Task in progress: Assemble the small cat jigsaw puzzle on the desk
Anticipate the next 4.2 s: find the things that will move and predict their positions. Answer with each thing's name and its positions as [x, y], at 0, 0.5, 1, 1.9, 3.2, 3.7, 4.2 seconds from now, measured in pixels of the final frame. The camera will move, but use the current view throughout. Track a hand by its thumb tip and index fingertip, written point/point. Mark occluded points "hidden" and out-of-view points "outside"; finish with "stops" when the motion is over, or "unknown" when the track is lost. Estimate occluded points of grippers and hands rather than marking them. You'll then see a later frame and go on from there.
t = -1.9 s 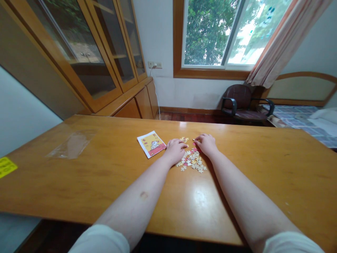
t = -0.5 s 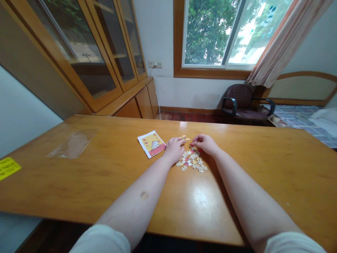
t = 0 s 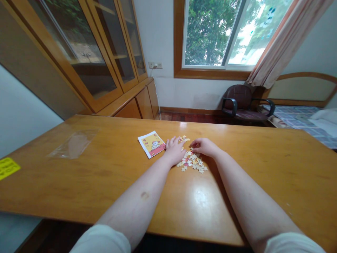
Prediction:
right hand: [192, 151]/[190, 148] [193, 143]/[193, 141] [189, 145]/[188, 143] [197, 146]/[195, 147] [199, 144]/[200, 145] [196, 142]/[194, 142] [197, 155]/[196, 152]

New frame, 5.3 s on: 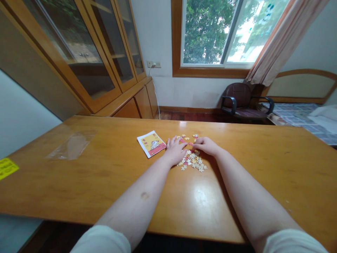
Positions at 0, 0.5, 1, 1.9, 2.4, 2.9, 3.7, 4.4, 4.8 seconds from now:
yellow jigsaw piece: hidden hidden hidden hidden hidden hidden [193, 151] [188, 146] [188, 145]
right hand: [192, 145]/[193, 151] [191, 142]/[194, 148] [189, 152]/[190, 151] [199, 155]/[198, 152] [200, 154]/[200, 151] [200, 155]/[199, 151] [195, 157]/[193, 153] [190, 154]/[189, 151] [192, 151]/[192, 150]

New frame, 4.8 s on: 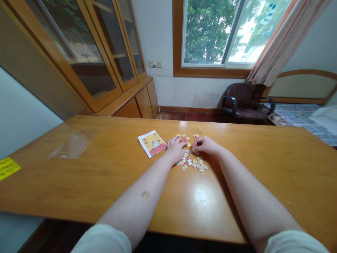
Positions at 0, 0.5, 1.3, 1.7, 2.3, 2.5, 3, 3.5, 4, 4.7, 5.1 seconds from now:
left hand: [183, 149]/[188, 145] [184, 150]/[189, 145] [183, 148]/[188, 144] [180, 146]/[186, 144] [176, 145]/[182, 144] [176, 145]/[181, 144] [175, 143]/[178, 140] [178, 144]/[182, 142] [178, 147]/[184, 143] [175, 142]/[181, 139] [175, 143]/[180, 139]
right hand: [192, 151]/[193, 150] [193, 148]/[192, 147] [197, 153]/[196, 150] [198, 144]/[198, 144] [191, 150]/[190, 150] [188, 151]/[187, 150] [201, 140]/[200, 141] [189, 148]/[183, 147] [193, 145]/[192, 149] [187, 150]/[186, 149] [191, 145]/[189, 146]

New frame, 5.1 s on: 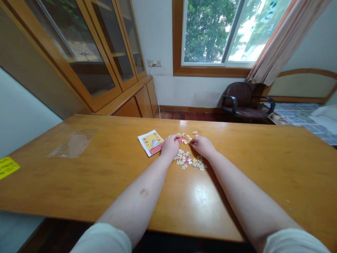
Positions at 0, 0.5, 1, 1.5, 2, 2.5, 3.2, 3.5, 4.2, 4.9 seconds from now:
left hand: [175, 142]/[180, 138] [175, 141]/[180, 138] [177, 142]/[183, 141] [181, 147]/[187, 145] [178, 146]/[183, 141] [179, 146]/[182, 140] [174, 139]/[180, 135] [174, 139]/[180, 135] [182, 141]/[185, 138] [185, 141]/[187, 139]
right hand: [191, 144]/[189, 145] [192, 153]/[188, 153] [192, 145]/[191, 146] [197, 140]/[194, 142] [189, 143]/[189, 138] [188, 146]/[186, 143] [189, 145]/[188, 146] [183, 151]/[179, 149] [187, 143]/[187, 144] [192, 141]/[192, 143]

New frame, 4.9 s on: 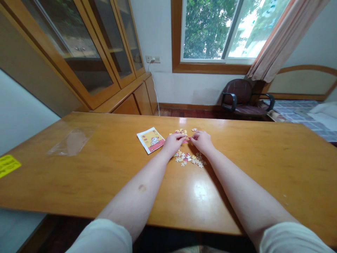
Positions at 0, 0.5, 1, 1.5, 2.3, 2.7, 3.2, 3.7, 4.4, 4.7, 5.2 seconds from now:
cream jigsaw piece: hidden hidden hidden hidden hidden hidden hidden hidden [196, 155] [194, 152] [194, 147]
left hand: [184, 139]/[186, 136] [182, 138]/[184, 136] [174, 135]/[178, 135] [172, 137]/[177, 136] [170, 139]/[175, 134] [171, 139]/[177, 134] [181, 142]/[186, 142] [177, 142]/[183, 140] stops
right hand: [191, 138]/[192, 141] [193, 136]/[191, 134] [195, 137]/[195, 138] [183, 147]/[179, 145] [181, 147]/[180, 146] [186, 143]/[187, 143] [185, 147]/[187, 150] [190, 137]/[192, 141] [197, 156]/[196, 155] [194, 148]/[195, 149] [196, 140]/[198, 141]

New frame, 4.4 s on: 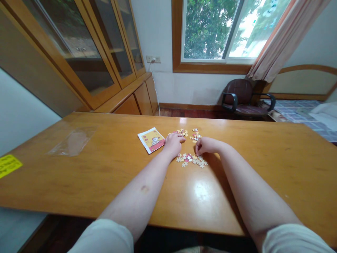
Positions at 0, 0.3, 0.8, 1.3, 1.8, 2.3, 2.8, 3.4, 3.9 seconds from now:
cream jigsaw piece: [196, 155] [195, 152] [194, 147] [191, 148] [187, 145] hidden hidden hidden hidden
pale yellow jigsaw piece: hidden hidden [200, 152] [200, 152] [199, 150] [186, 141] stops
left hand: [178, 143]/[186, 140] [178, 143]/[186, 140] [178, 143]/[186, 140] [189, 149]/[191, 147] [188, 145]/[187, 147] [179, 142]/[183, 143] [177, 140]/[182, 138] [175, 137]/[179, 134] [176, 142]/[184, 140]
right hand: [198, 156]/[197, 155] [195, 148]/[196, 149] [197, 140]/[199, 141] [200, 140]/[202, 141] [200, 153]/[202, 151] [189, 142]/[188, 143] [195, 158]/[192, 155] [192, 151]/[192, 149] [192, 143]/[188, 144]

